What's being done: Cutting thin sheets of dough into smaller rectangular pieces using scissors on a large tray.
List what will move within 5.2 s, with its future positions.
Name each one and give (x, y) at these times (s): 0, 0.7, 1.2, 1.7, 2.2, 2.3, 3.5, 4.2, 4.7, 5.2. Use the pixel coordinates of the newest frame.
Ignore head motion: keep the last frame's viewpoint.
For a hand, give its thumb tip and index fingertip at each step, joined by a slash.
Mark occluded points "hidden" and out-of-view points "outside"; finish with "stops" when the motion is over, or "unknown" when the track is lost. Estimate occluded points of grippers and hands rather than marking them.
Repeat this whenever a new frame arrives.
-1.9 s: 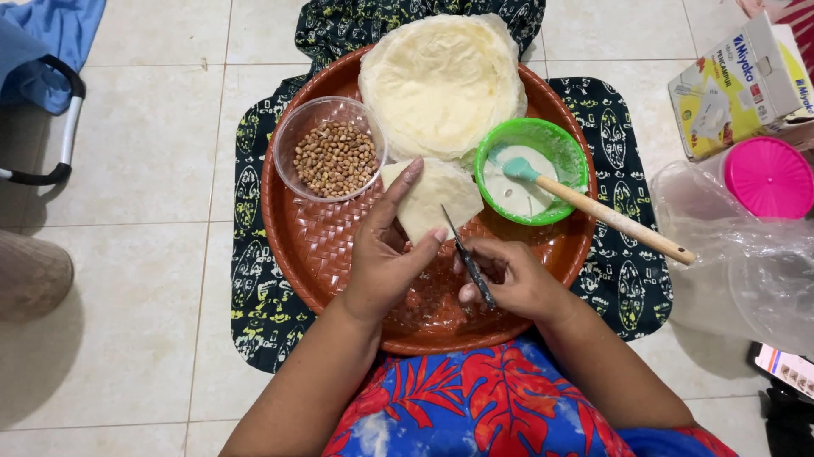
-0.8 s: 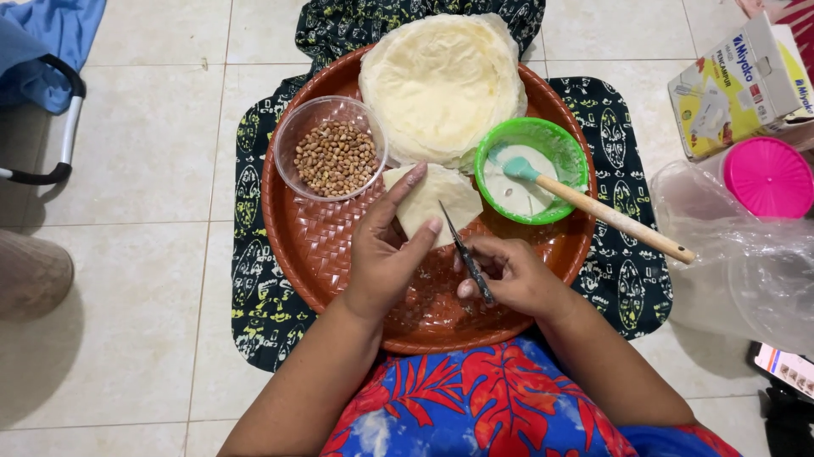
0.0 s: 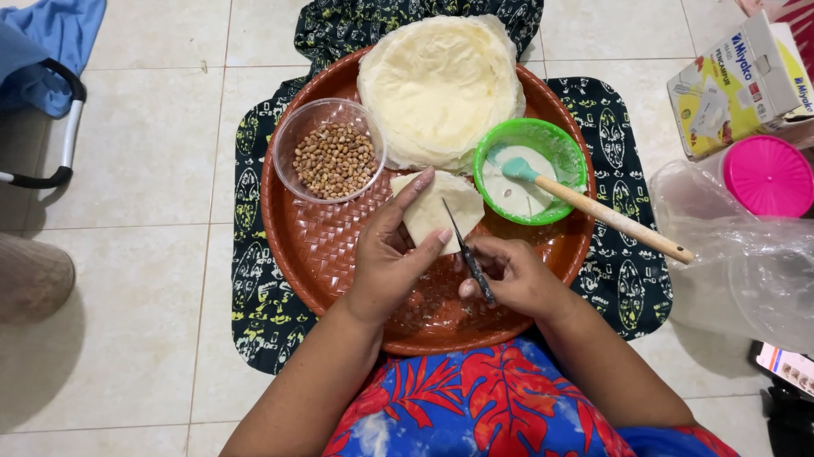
black-handled scissors: (466, 251) (472, 247) (471, 241) (470, 240) (535, 204) (557, 191) (458, 243) (468, 242) (466, 250) (490, 237)
folded thin dough sheet: (439, 209) (446, 219) (446, 219) (446, 220) (411, 210) (407, 208) (437, 200) (443, 202) (441, 197) (435, 198)
left hand: (447, 237)/(426, 173) (459, 246)/(432, 166) (463, 249)/(434, 168) (462, 250)/(434, 169) (417, 218)/(386, 151) (405, 212)/(382, 150) (420, 213)/(436, 180) (420, 217)/(441, 183) (432, 223)/(440, 181) (436, 226)/(425, 173)
right hand: (459, 288)/(462, 269) (461, 284)/(465, 263) (460, 282)/(461, 264) (460, 276)/(459, 260) (511, 240)/(504, 213) (520, 230)/(516, 201) (459, 248)/(448, 215) (453, 240)/(458, 215) (446, 242)/(456, 227) (459, 235)/(477, 214)

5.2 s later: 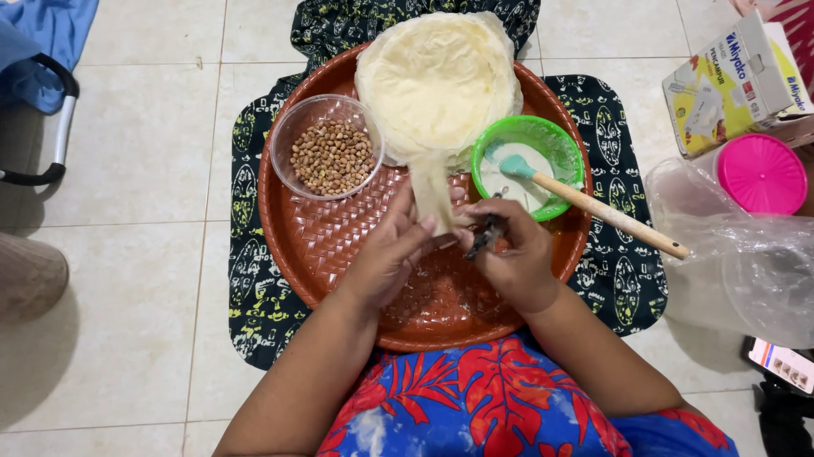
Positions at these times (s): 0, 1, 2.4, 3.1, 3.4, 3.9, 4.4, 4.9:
black-handled scissors: (487, 234) (509, 197) (462, 254) (464, 252) (463, 251) (465, 246) (468, 242) (468, 237)
folded thin dough sheet: (432, 194) (438, 197) (433, 189) (436, 195) (435, 195) (440, 196) (446, 203) (449, 207)
left hand: (434, 222)/(423, 169) (429, 214)/(384, 146) (431, 230)/(411, 167) (437, 238)/(417, 167) (440, 238)/(413, 163) (445, 243)/(418, 163) (452, 250)/(426, 165) (454, 255)/(429, 167)
right hand: (456, 231)/(475, 211) (467, 223)/(488, 200) (456, 295)/(460, 276) (458, 295)/(460, 272) (457, 293)/(460, 269) (458, 288)/(460, 262) (462, 281)/(463, 256) (460, 277)/(462, 254)

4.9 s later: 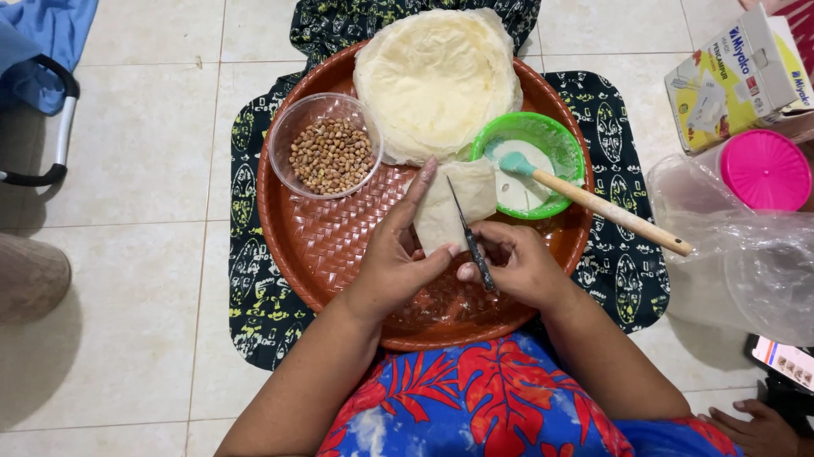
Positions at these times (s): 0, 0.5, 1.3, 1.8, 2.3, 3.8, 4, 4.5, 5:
black-handled scissors: (468, 235) (468, 227) (463, 227) (497, 206) (508, 216) (549, 224) (583, 201) (583, 204) (576, 197)
folded thin dough sheet: (449, 204) (449, 207) (444, 216) (419, 210) (453, 238) (456, 227) (463, 218) (462, 231) (462, 228)
left hand: (455, 253)/(429, 165) (456, 261)/(433, 176) (460, 260)/(428, 167) (418, 215)/(402, 151) (452, 245)/(455, 183) (462, 250)/(455, 231) (461, 247)/(454, 227) (453, 246)/(444, 208) (453, 233)/(456, 224)
right hand: (461, 275)/(463, 252) (459, 268)/(463, 249) (456, 265)/(462, 253) (476, 248)/(475, 218) (473, 228)/(491, 200) (489, 233)/(509, 211) (523, 204)/(549, 187) (526, 210)/(551, 189) (516, 218)/(538, 186)

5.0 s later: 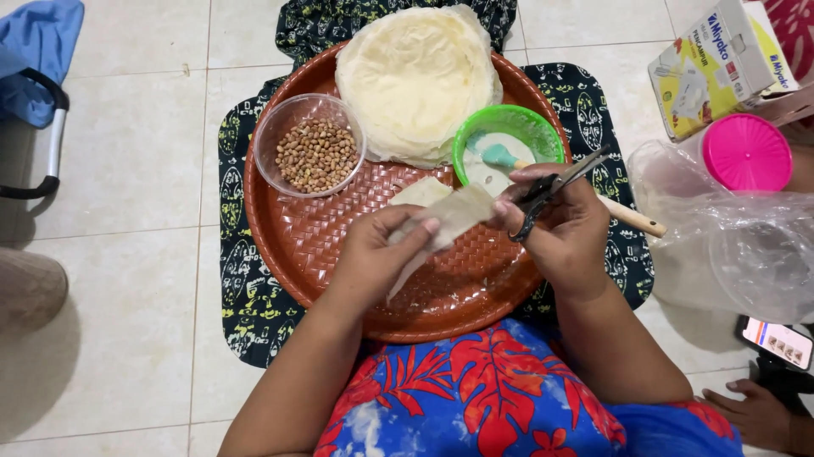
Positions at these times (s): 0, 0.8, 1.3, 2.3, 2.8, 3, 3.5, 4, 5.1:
black-handled scissors: (552, 187) (459, 266) (455, 267) (455, 266) (455, 267) (454, 265) (478, 221) (487, 162) (455, 252)
folded thin dough sheet: (443, 222) (399, 231) (400, 234) (403, 250) (407, 253) (407, 254) (422, 243) (424, 206) (413, 217)
left hand: (434, 228)/(437, 218) (400, 227)/(399, 227) (403, 234)/(404, 235) (411, 246)/(410, 249) (415, 252)/(416, 254) (415, 251)/(415, 254) (427, 240)/(428, 244) (407, 231)/(405, 210) (401, 233)/(420, 193)
right hand: (495, 210)/(515, 177) (454, 313)/(452, 284) (454, 315)/(454, 286) (457, 310)/(454, 283) (454, 311)/(455, 285) (455, 310)/(458, 286) (444, 269)/(449, 223) (447, 200)/(459, 166) (460, 297)/(453, 267)

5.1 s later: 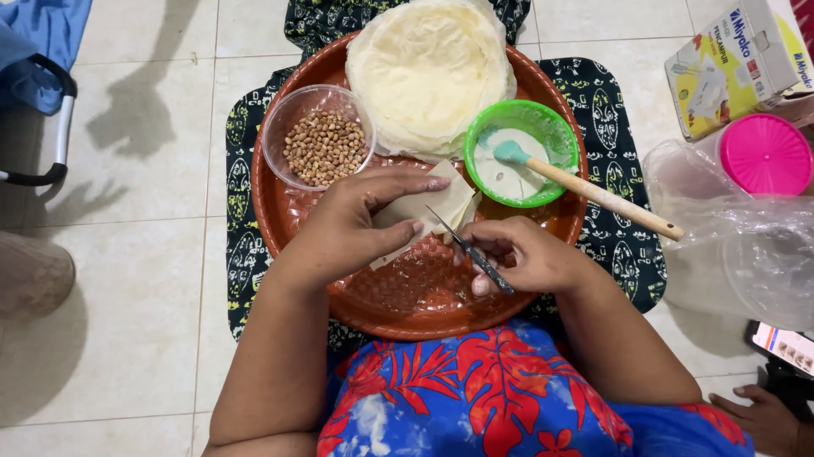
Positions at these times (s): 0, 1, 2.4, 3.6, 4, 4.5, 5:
black-handled scissors: (467, 248) (465, 245) (490, 185) (464, 255) (461, 254) (459, 252) (496, 222)
folded thin dough sheet: (426, 211) (431, 225) (440, 219) (415, 222) (416, 227) (419, 235) (387, 234)
left hand: (414, 227)/(435, 186) (428, 240)/(449, 195) (419, 244)/(435, 181) (410, 236)/(429, 199) (411, 242)/(437, 203) (418, 246)/(440, 206) (385, 230)/(407, 188)
right hand: (471, 293)/(464, 263) (469, 289)/(466, 263) (462, 224)/(468, 189) (474, 295)/(459, 259) (471, 296)/(472, 271) (466, 294)/(466, 267) (489, 248)/(478, 215)

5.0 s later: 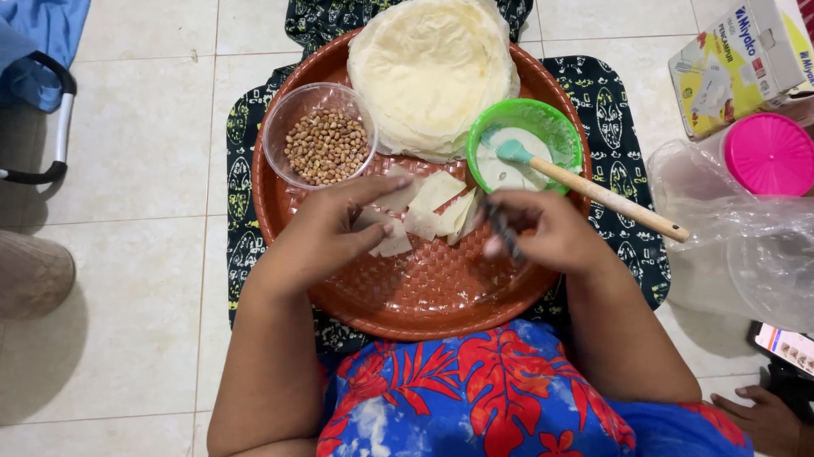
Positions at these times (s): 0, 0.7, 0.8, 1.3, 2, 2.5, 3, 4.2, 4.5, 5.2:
black-handled scissors: (497, 222) (498, 185) (497, 185) (513, 177) (486, 208) (472, 239) (471, 242) (467, 240) (470, 241) (499, 200)
folded thin dough sheet: (389, 234) (411, 244) (411, 244) (411, 244) (411, 244) (411, 244) (411, 244) hidden hidden hidden
thin rectangular dough strip: (436, 192) (436, 192) (442, 196) (450, 180) (426, 157) (427, 184) (442, 191) (431, 218) (437, 224) (450, 230)
left hand: (386, 229)/(408, 187) (413, 211)/(411, 191) (411, 212)/(411, 193) (423, 191)/(418, 185) (401, 171)/(371, 153) (408, 194)/(390, 158) (413, 201)/(401, 162) (422, 218)/(417, 174) (424, 223)/(421, 176) (442, 239)/(439, 191)
right hand: (490, 248)/(479, 215) (472, 216)/(480, 187) (470, 216)/(479, 186) (483, 206)/(493, 181) (472, 249)/(468, 216) (471, 280)/(468, 253) (471, 282)/(473, 255) (464, 280)/(468, 258) (460, 274)/(461, 249) (464, 235)/(474, 204)

